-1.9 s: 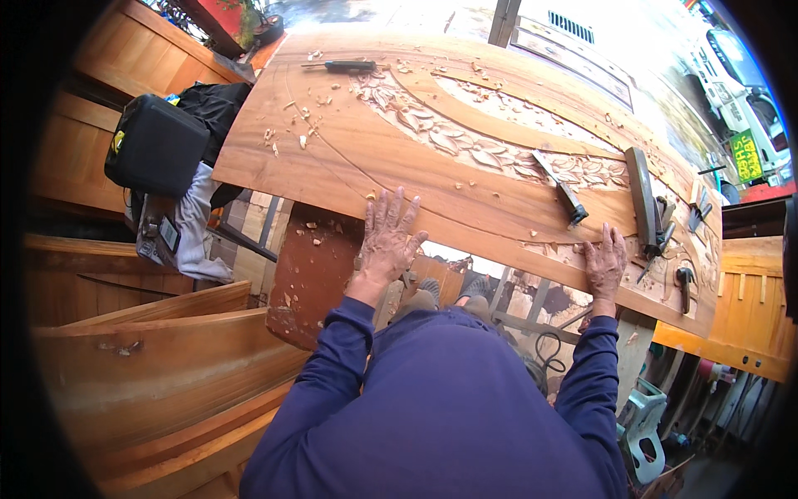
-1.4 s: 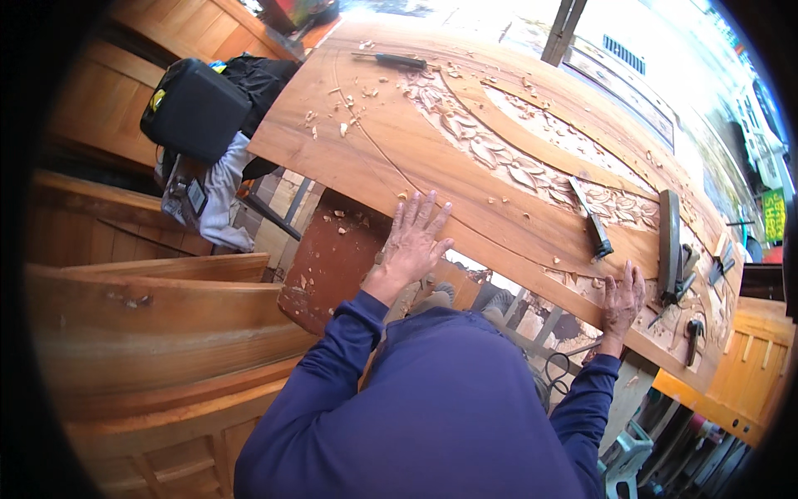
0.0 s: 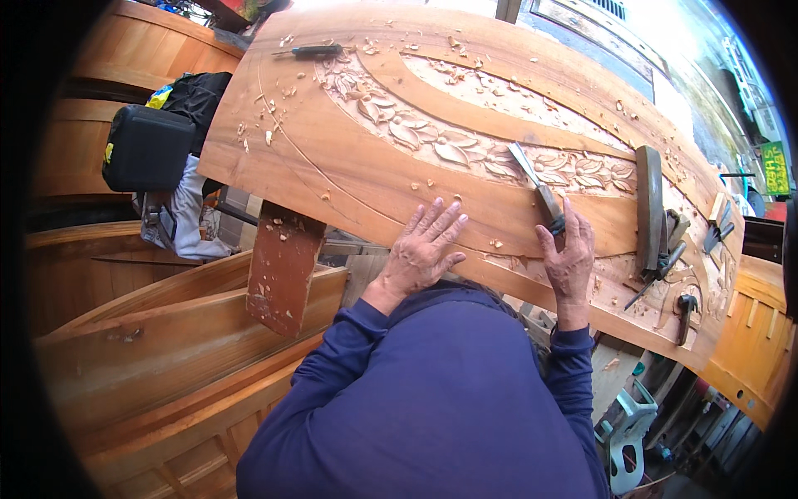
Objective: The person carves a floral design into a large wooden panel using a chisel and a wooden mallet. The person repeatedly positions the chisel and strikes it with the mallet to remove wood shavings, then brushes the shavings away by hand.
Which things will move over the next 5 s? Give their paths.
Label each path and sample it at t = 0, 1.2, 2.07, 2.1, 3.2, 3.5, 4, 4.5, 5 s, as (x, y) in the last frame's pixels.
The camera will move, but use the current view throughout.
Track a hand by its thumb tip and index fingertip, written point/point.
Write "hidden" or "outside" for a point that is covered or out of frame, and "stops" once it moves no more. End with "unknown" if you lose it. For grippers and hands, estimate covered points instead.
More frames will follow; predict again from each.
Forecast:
chisel with flared shiny blade: (540, 191) (544, 200) (544, 199) (544, 199) (544, 199) (544, 198) (461, 174) (415, 119) (409, 113)
left hand: (463, 258)/(465, 217) (374, 128)/(368, 107) (368, 109)/(365, 106) (367, 108)/(364, 105) (392, 144)/(381, 123) (388, 141)/(382, 122) (490, 193)/(498, 162) (440, 97)/(433, 121) (426, 95)/(429, 118)
right hand: (542, 229)/(568, 199) (545, 236)/(571, 209) (549, 233)/(570, 211) (549, 233)/(570, 211) (550, 238)/(578, 215) (548, 234)/(571, 209) (486, 217)/(493, 191) (444, 140)/(443, 134) (435, 134)/(432, 125)

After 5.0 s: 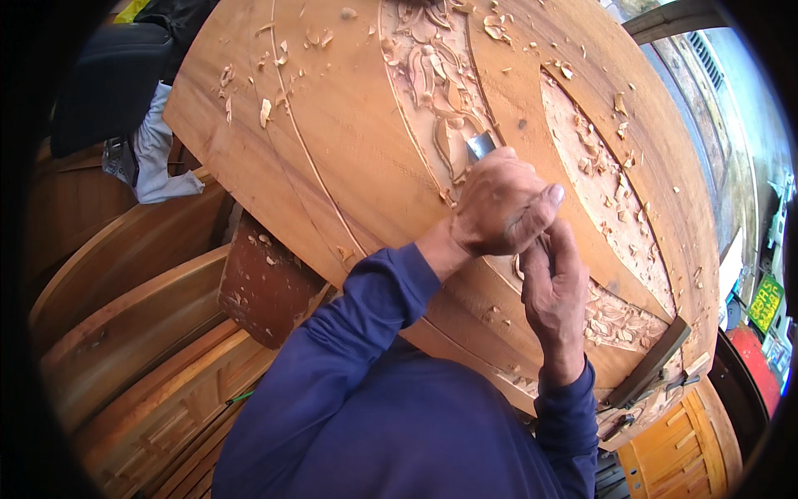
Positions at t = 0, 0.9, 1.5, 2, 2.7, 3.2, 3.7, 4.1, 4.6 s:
chisel with flared shiny blade: (516, 212) (520, 219) (449, 299) (597, 352) (608, 365) stops
left hand: (555, 194)/(531, 212) (558, 183)/(531, 208) (495, 322)/(477, 299) (570, 429)/(605, 406) outside (477, 348)/(493, 316) (469, 338)/(485, 305) (458, 329)/(480, 300) (462, 332)/(477, 296)
right hand: (527, 243)/(530, 222) (599, 283)/(563, 262) (465, 348)/(481, 328) (579, 363)/(602, 352) (586, 374)/(613, 373) (583, 400)/(607, 400) (593, 411)/(611, 414) (605, 415)/(619, 420) (619, 408)/(629, 407)

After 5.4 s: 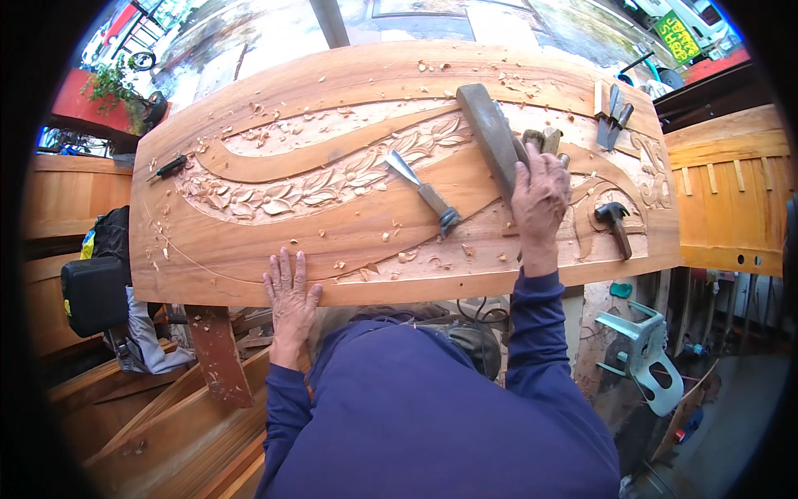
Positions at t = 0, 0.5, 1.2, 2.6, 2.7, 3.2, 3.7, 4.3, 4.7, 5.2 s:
wide flat chisel with dark handle: (522, 155) (556, 144) (294, 231) (249, 165) (248, 163) (252, 159) (244, 153) (241, 146) (229, 143) (198, 155)
left hand: (319, 286)/(301, 254) (328, 284)/(305, 250) (294, 243)/(282, 202) (258, 160)/(246, 160) (258, 158)/(246, 157) (256, 156)/(246, 152) (253, 148)/(241, 152) (243, 137)/(234, 144) (236, 133)/(226, 145) (216, 153)/(203, 158)
right hand: (517, 166)/(530, 149) (558, 179)/(561, 161) (325, 256)/(326, 233) (249, 147)/(247, 148) (249, 144)/(247, 148) (252, 62)/(252, 91) (233, 71)/(238, 98) (226, 60)/(226, 86) (203, 71)/(210, 94) (166, 99)/(175, 123)

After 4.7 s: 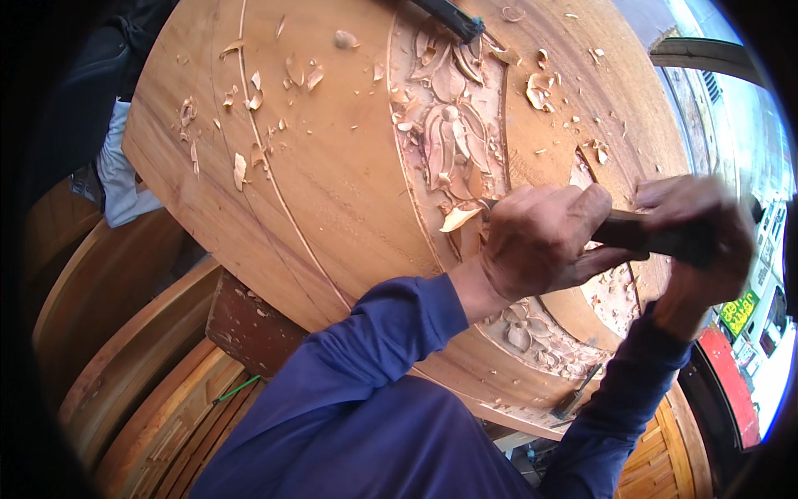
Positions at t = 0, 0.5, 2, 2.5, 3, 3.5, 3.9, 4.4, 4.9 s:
wide flat chisel with dark handle: (601, 227) (606, 293) (558, 120) (614, 181) (571, 345) (493, 298) (487, 303) (499, 284) (483, 310)
left hand: (626, 263)/(594, 217) (601, 290)/(582, 237) (388, 0)/outside outside (596, 371)/(620, 332) (515, 340)/(531, 323) (522, 337)/(491, 320) (535, 322)/(500, 304) (524, 325)/(492, 311)
right hand: (763, 234)/(715, 220) (772, 332)/(715, 233) (613, 96)/(578, 75) (674, 167)/(660, 150) (589, 373)/(629, 366) (468, 349)/(502, 308) (465, 356)/(494, 315) (474, 325)/(498, 293) (470, 348)/(490, 311)

